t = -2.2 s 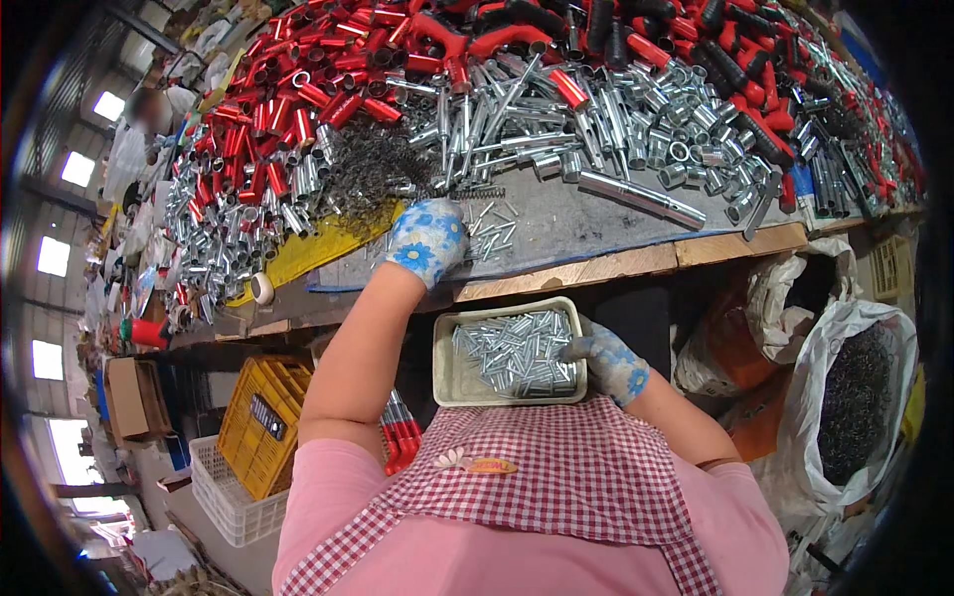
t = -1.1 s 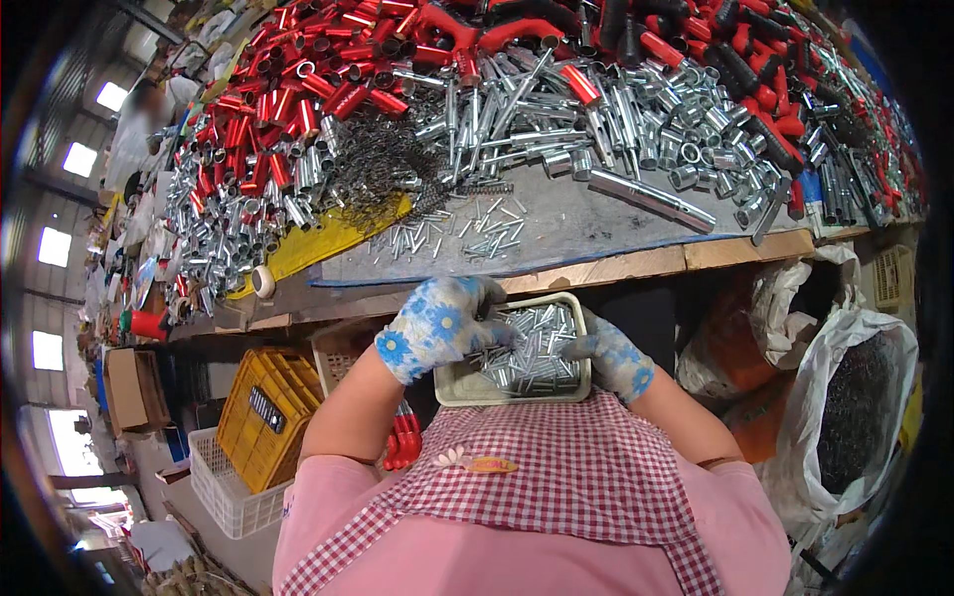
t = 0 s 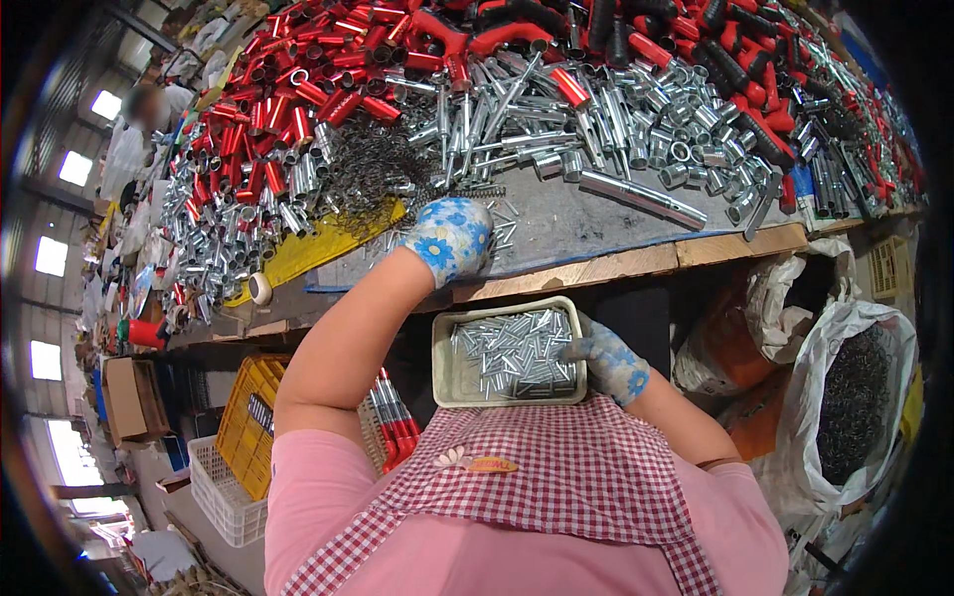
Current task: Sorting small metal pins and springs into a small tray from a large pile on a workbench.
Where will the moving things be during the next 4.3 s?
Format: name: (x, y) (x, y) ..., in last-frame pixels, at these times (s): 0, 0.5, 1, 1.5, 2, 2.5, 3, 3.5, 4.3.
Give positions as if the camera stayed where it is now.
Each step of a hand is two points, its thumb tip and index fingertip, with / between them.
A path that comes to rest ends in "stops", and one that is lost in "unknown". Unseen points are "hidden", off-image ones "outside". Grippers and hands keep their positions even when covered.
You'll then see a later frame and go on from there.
left hand: (476, 256)/(466, 244) (468, 241)/(462, 234) (489, 256)/(480, 233) (497, 243)/(487, 229) (497, 248)/(493, 238) (473, 229)/(464, 221) (485, 286)/(481, 269) (475, 260)/(467, 248) (460, 240)/(451, 233)

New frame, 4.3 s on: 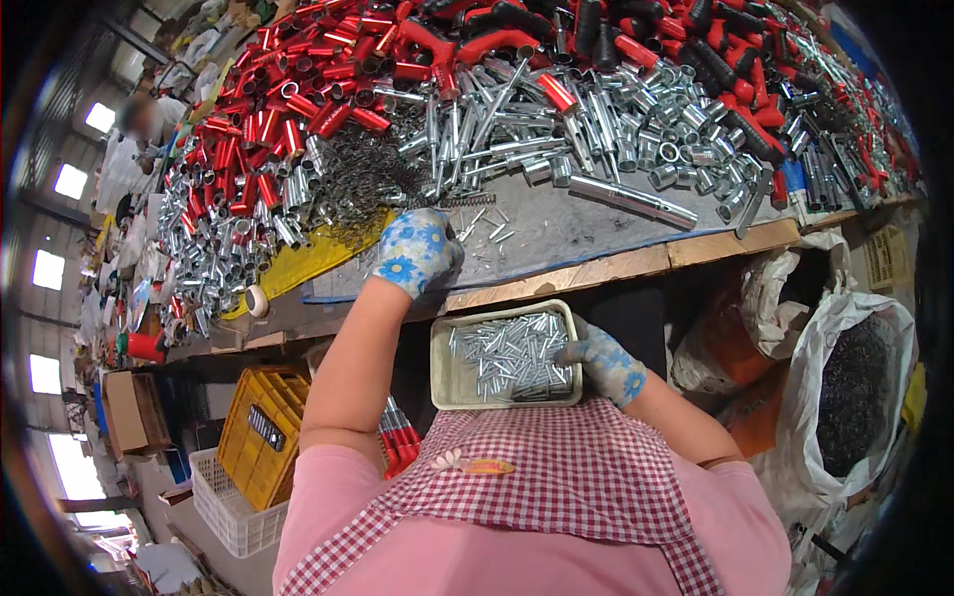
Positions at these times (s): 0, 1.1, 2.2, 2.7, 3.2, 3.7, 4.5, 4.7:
small beige plastic tray of pins: (505, 356) (507, 357) (536, 349) (551, 325) (552, 337) (536, 335) stops
left hand: (452, 247)/(444, 241) (439, 216)/(435, 216) (448, 229)/(444, 214) (424, 217)/(425, 186) (530, 308)/(524, 278) (464, 226)/(453, 224) stops
right hand: (560, 362)/(539, 316) (560, 363)/(542, 320) (600, 349)/(573, 312) (623, 320)/(595, 285) (612, 322)/(579, 291) (613, 312)/(578, 304) unknown

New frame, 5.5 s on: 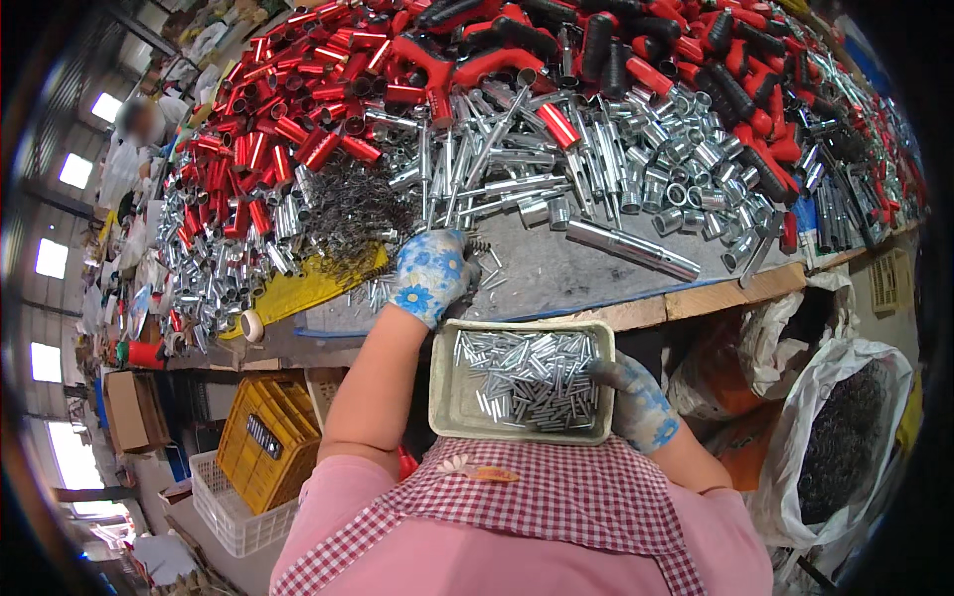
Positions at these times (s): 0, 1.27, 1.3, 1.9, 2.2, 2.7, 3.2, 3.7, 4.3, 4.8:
left hand: (471, 264)/(460, 258) (495, 268)/(489, 258) (495, 268)/(488, 259) (492, 286)/(476, 263) (486, 294)/(482, 281) (526, 356)/(514, 330) (392, 293)/(373, 294) (392, 294)/(375, 287) (363, 277)/(359, 273) (444, 314)/(441, 307)

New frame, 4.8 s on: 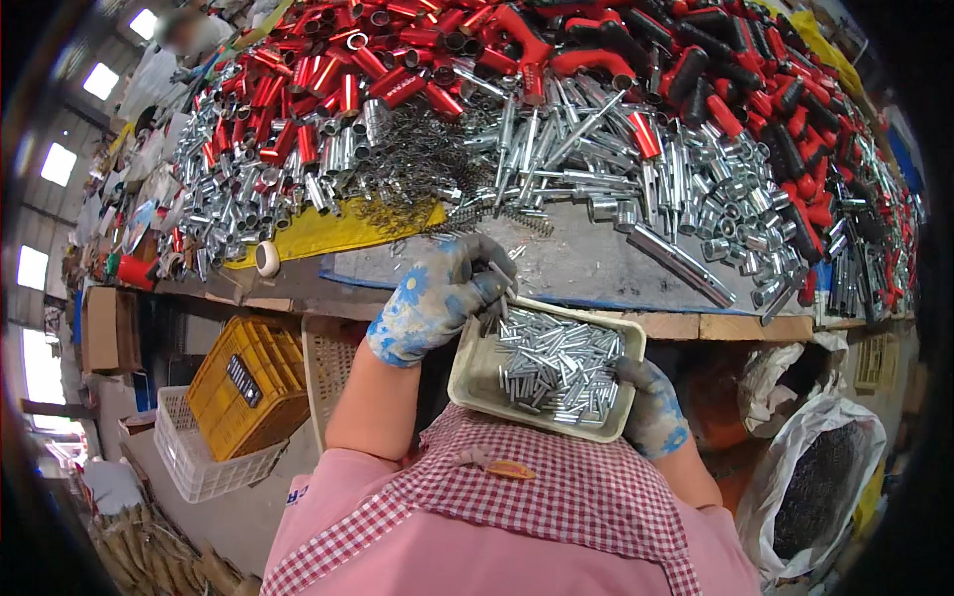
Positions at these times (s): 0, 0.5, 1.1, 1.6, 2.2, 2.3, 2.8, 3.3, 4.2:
left hand: (517, 285)/(508, 277) (519, 344)/(521, 337) (470, 305)/(471, 301) (447, 288)/(461, 279) (394, 250)/(382, 250) (396, 258)/(381, 253) (442, 278)/(432, 267) (426, 269)/(413, 254) (450, 255)/(434, 245)

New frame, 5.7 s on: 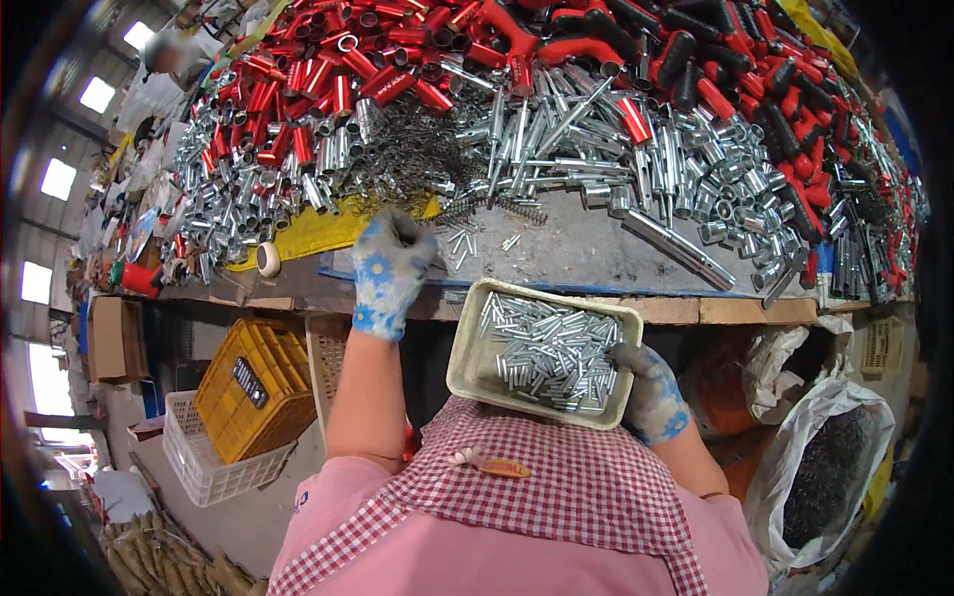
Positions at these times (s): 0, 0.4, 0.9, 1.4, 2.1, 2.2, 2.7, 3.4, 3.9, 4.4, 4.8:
left hand: (429, 230)/(413, 233) (442, 225)/(436, 201) (434, 224)/(443, 199) (431, 203)/(428, 180) (432, 196)/(430, 181) (437, 205)/(440, 190) (438, 222)/(444, 199) (412, 164)/(407, 158) (440, 208)/(452, 187) (351, 171)/(339, 175) (466, 209)/(452, 204)

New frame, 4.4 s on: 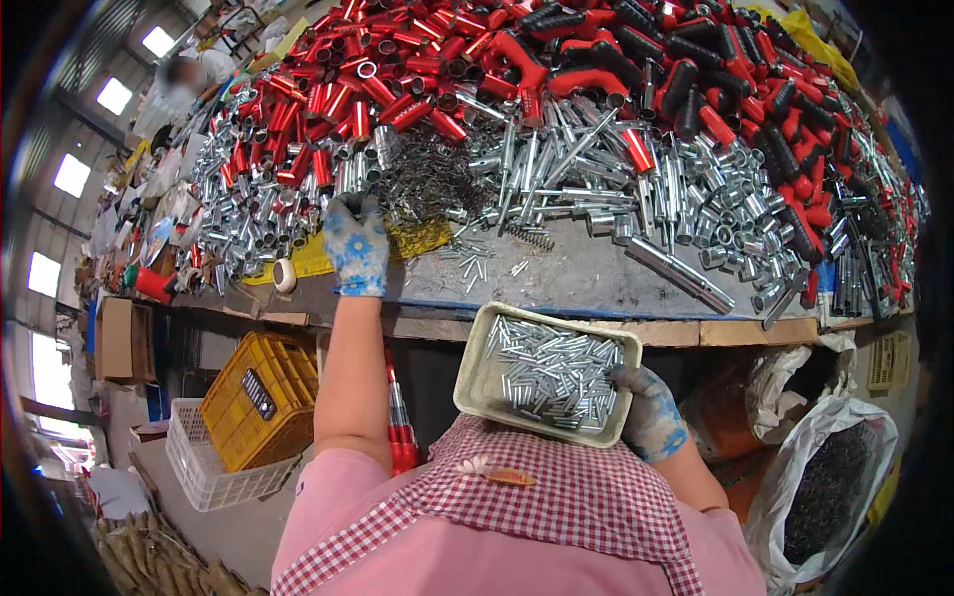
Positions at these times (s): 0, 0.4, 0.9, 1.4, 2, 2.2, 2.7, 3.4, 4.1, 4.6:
left hand: (368, 196)/(357, 199) (477, 236)/(464, 230) (461, 238)/(458, 236) (458, 269)/(455, 252) (487, 252)/(471, 234) (492, 252)/(482, 238) (484, 257)/(485, 244) (464, 252)/(468, 228) (444, 268)/(439, 253) (430, 275)/(437, 262)

